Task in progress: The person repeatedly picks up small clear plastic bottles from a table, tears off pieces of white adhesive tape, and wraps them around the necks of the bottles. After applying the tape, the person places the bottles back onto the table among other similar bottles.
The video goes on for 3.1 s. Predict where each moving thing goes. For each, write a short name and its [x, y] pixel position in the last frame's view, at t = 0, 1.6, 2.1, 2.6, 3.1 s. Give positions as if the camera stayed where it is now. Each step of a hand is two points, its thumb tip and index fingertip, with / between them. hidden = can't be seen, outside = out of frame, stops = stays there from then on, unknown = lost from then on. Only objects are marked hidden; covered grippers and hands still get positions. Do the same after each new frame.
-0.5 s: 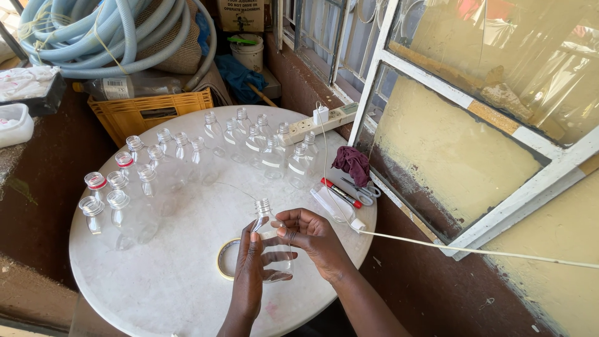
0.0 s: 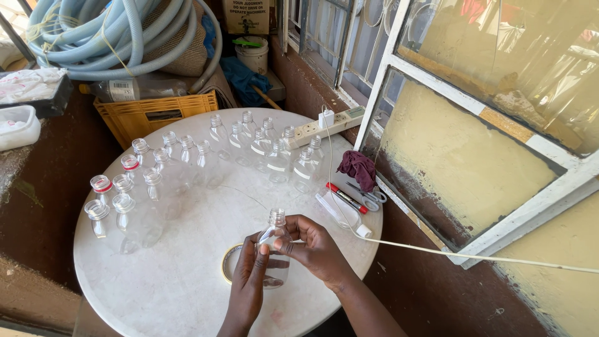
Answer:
small clear plastic bottle: [274, 250] [219, 117] [220, 119] [220, 124] [220, 124]
right hand: [276, 242]/[275, 228] [222, 118]/[227, 102] [222, 121]/[226, 107] [223, 104]/[227, 87] [269, 249]/[254, 233]

